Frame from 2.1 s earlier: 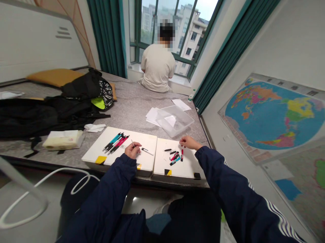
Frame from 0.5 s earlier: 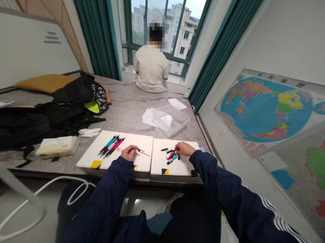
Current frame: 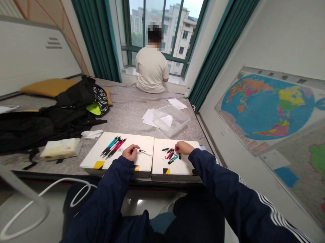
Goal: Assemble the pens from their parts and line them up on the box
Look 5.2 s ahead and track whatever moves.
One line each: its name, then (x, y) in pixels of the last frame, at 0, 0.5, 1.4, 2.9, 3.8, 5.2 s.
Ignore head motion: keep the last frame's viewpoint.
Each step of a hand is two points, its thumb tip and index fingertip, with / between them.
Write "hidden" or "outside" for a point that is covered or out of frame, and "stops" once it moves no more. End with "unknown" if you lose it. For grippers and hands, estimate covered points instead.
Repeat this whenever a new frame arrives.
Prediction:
right hand: (178, 152)/(176, 152) (178, 150)/(177, 150) (155, 156)/(155, 156) (143, 146)/(142, 146) (177, 149)/(174, 150) (171, 148)/(169, 147)

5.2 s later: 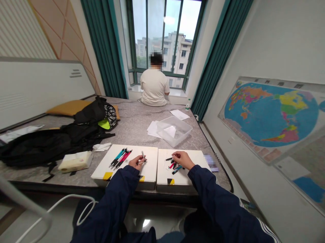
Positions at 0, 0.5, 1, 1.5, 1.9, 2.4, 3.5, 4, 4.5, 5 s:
white pen barrel with black clip: (143, 156) (141, 155) (141, 155) (142, 156) (142, 157) (145, 157) (154, 163) (156, 163) (154, 161) (151, 157)
left hand: (145, 158)/(145, 156) (144, 157)/(144, 156) (145, 158)/(144, 158) (144, 158)/(144, 157) (144, 158)/(144, 158) (146, 160)/(146, 159) (155, 165)/(157, 162) (155, 165)/(157, 163) (154, 164)/(155, 162) (152, 163)/(151, 160)
right hand: (174, 157)/(172, 156) (187, 161)/(186, 160) (186, 163)/(185, 163) (187, 163)/(186, 163) (187, 162)/(186, 162) (189, 161)/(187, 160) (166, 156)/(166, 154) (162, 160)/(159, 159) (157, 159)/(154, 157) (149, 165)/(149, 162)

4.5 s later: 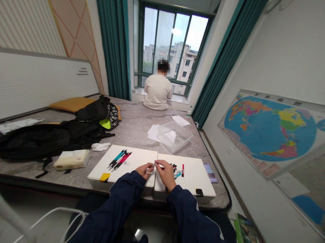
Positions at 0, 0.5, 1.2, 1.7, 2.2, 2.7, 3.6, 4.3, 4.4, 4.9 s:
white pen barrel with black clip: (153, 165) (150, 161) (149, 161) (147, 160) (146, 162) (147, 165) (144, 165) (146, 166) stops
black pen grip section: hidden (147, 167) (147, 167) (160, 167) (156, 168) (156, 165) (152, 166) stops
left hand: (153, 169)/(154, 167) (150, 168)/(150, 164) (149, 169)/(149, 164) (145, 163)/(147, 160) (144, 162)/(146, 161) (145, 164)/(148, 163) (140, 164)/(143, 163) (146, 167)/(149, 164) stops
right hand: (157, 164)/(154, 162) (148, 170)/(149, 166) (148, 167)/(146, 169) (161, 162)/(158, 162) (156, 168)/(155, 172) (152, 166)/(153, 165) (151, 163)/(152, 165) (152, 162)/(151, 168) (152, 162)/(152, 169) (152, 164)/(153, 164)

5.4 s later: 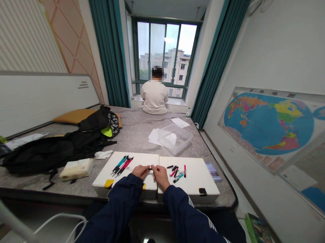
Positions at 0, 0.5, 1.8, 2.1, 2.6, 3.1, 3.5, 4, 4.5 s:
left hand: (148, 171)/(150, 168) (148, 171)/(150, 169) (147, 171)/(148, 169) (147, 171)/(147, 169) (146, 170)/(146, 169) (142, 164)/(139, 159) (142, 163)/(141, 162) stops
right hand: (153, 166)/(154, 175) (152, 167)/(153, 173) (152, 167)/(152, 172) (151, 169)/(151, 168) (151, 169)/(151, 171) (156, 165)/(155, 167) (153, 168)/(154, 166) (153, 167)/(151, 170) (152, 169)/(151, 170)

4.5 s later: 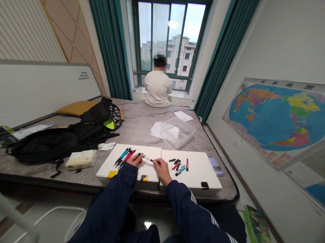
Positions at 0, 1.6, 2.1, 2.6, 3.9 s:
white pen barrel with black clip: (147, 158) (136, 131) (133, 131) (138, 134) (148, 157)
black pen grip section: (154, 161) (141, 136) (138, 135) (140, 142) hidden
left hand: (142, 155)/(143, 154) (138, 129)/(138, 129) (133, 130)/(133, 129) (139, 133)/(139, 131) (149, 158)/(151, 160)

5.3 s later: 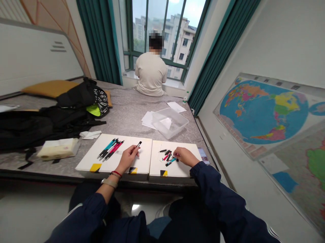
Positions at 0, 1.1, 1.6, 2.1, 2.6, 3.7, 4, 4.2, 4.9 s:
white pen barrel with black clip: (137, 148) (139, 148) (139, 147) (138, 147) (138, 147) (138, 147) (141, 149) (139, 146) (129, 145)
left hand: (139, 148)/(141, 149) (140, 149)/(141, 150) (140, 149)/(141, 150) (140, 149)/(141, 150) (140, 148)/(141, 151) (140, 149)/(142, 149) (143, 151)/(143, 150) (140, 148)/(142, 147) (129, 142)/(130, 142)
right hand: (176, 156)/(174, 157) (177, 154)/(173, 153) (178, 156)/(172, 154) (184, 154)/(180, 153) (172, 165)/(169, 163) (186, 160)/(186, 161) (185, 158)/(186, 160) stops

